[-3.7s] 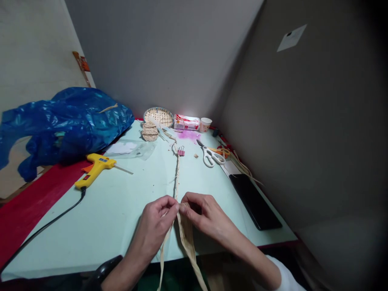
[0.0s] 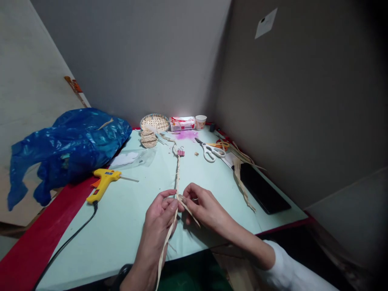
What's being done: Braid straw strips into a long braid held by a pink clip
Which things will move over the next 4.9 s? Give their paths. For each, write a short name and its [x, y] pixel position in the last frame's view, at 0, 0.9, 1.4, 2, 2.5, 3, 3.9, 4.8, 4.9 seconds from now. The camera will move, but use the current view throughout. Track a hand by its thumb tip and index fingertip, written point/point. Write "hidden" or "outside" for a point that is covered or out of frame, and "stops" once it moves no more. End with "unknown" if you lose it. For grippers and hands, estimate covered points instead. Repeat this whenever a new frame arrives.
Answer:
straw braid: [177, 182] [181, 184] [185, 183] [187, 183] [188, 184] [188, 183] [192, 181] [191, 185] [190, 184]
left hand: [182, 197]/[176, 192] [187, 200]/[182, 197] [194, 202]/[189, 202] [195, 201]/[192, 200] [197, 201]/[192, 205] [197, 199]/[194, 202] [204, 202]/[201, 205] [203, 204]/[196, 206] [203, 204]/[196, 205]
right hand: [181, 197]/[184, 202] [188, 202]/[184, 207] [197, 202]/[191, 205] [198, 202]/[193, 202] [202, 208]/[194, 212] [197, 203]/[194, 205] [205, 202]/[208, 206] [204, 210]/[200, 213] [203, 205]/[199, 203]

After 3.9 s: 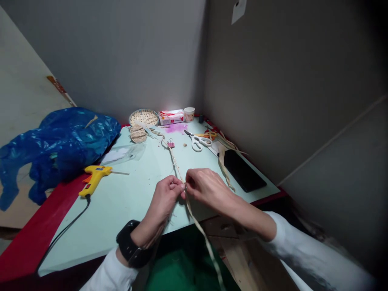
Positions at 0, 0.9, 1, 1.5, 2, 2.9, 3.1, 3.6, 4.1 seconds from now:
straw braid: [176, 168] [174, 172] [174, 172] [167, 171] [165, 170] [164, 171] [165, 171] [168, 171] [169, 171]
left hand: [187, 185]/[184, 189] [185, 187]/[180, 190] [185, 187]/[180, 189] [171, 189]/[167, 186] [167, 189]/[167, 184] [172, 209]/[180, 199] [156, 194]/[161, 192] [177, 200]/[175, 202] [176, 190]/[174, 200]
right hand: [188, 185]/[191, 189] [187, 192]/[184, 196] [185, 188]/[182, 187] [171, 189]/[174, 203] [171, 189]/[174, 202] [165, 188]/[163, 191] [168, 186]/[169, 197] [171, 189]/[173, 197] [176, 193]/[175, 192]

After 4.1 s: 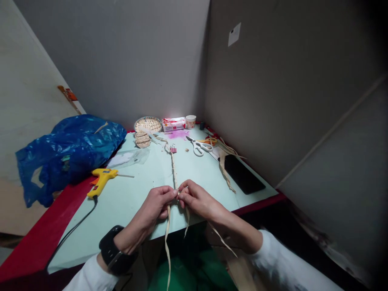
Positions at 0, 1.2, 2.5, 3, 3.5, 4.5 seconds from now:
straw braid: [173, 173] [172, 174] hidden hidden [163, 157] [167, 152]
pink binder clip: [173, 150] [173, 150] [169, 146] [168, 145] [172, 140] [171, 152]
right hand: [180, 194]/[179, 193] [184, 212]/[176, 213] [168, 145]/[171, 148] [172, 147]/[170, 144] [171, 138]/[174, 141] [170, 148]/[174, 152]

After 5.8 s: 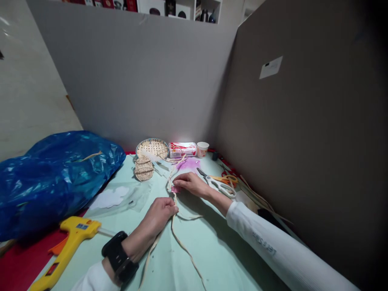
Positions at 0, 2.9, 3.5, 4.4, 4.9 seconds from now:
straw braid: [170, 182] [183, 181] [179, 180] stops
left hand: [180, 207]/[174, 211] [177, 196]/[174, 203] [179, 205]/[177, 209] [177, 203]/[176, 206] [181, 204]/[179, 207]
right hand: [174, 182]/[174, 187] [184, 206]/[179, 216] [184, 207]/[182, 219] [185, 204]/[184, 215] [184, 205]/[184, 216]

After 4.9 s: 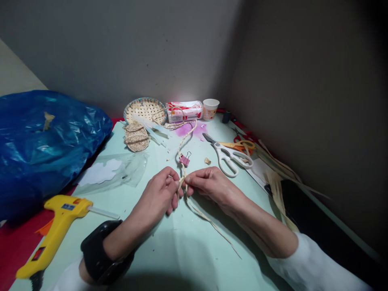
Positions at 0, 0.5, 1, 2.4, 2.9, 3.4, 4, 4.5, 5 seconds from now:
left hand: [183, 180]/[180, 183] [184, 181]/[180, 185] [182, 185]/[187, 191] [197, 195]/[191, 193] [193, 181]/[188, 191] [192, 184]/[190, 192] [190, 186]/[181, 192] [195, 188]/[186, 193] [190, 189]/[189, 197]
right hand: [187, 181]/[187, 194] [187, 181]/[188, 196] [189, 182]/[185, 192] [190, 179]/[186, 191] [193, 178]/[192, 191] [192, 181]/[193, 193] [186, 198]/[182, 197] [200, 172]/[194, 173] [189, 181]/[188, 191]

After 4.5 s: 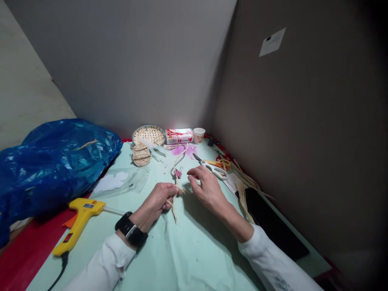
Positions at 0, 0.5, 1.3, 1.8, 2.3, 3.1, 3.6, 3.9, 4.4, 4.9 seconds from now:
left hand: [184, 190]/[178, 194] [181, 192]/[180, 198] [188, 205]/[191, 207] [189, 190]/[185, 193] [186, 192]/[184, 197] [182, 195]/[176, 196] [182, 193]/[177, 197] [183, 195]/[178, 199] [179, 196]/[179, 204] [186, 198]/[182, 202]
right hand: [188, 179]/[184, 181] [181, 188]/[180, 196] [182, 187]/[178, 191] [183, 187]/[180, 190] [183, 192]/[180, 192] [184, 204]/[179, 201] [184, 189]/[184, 192] [179, 190]/[181, 200] [182, 192]/[179, 199] [182, 190]/[182, 195]

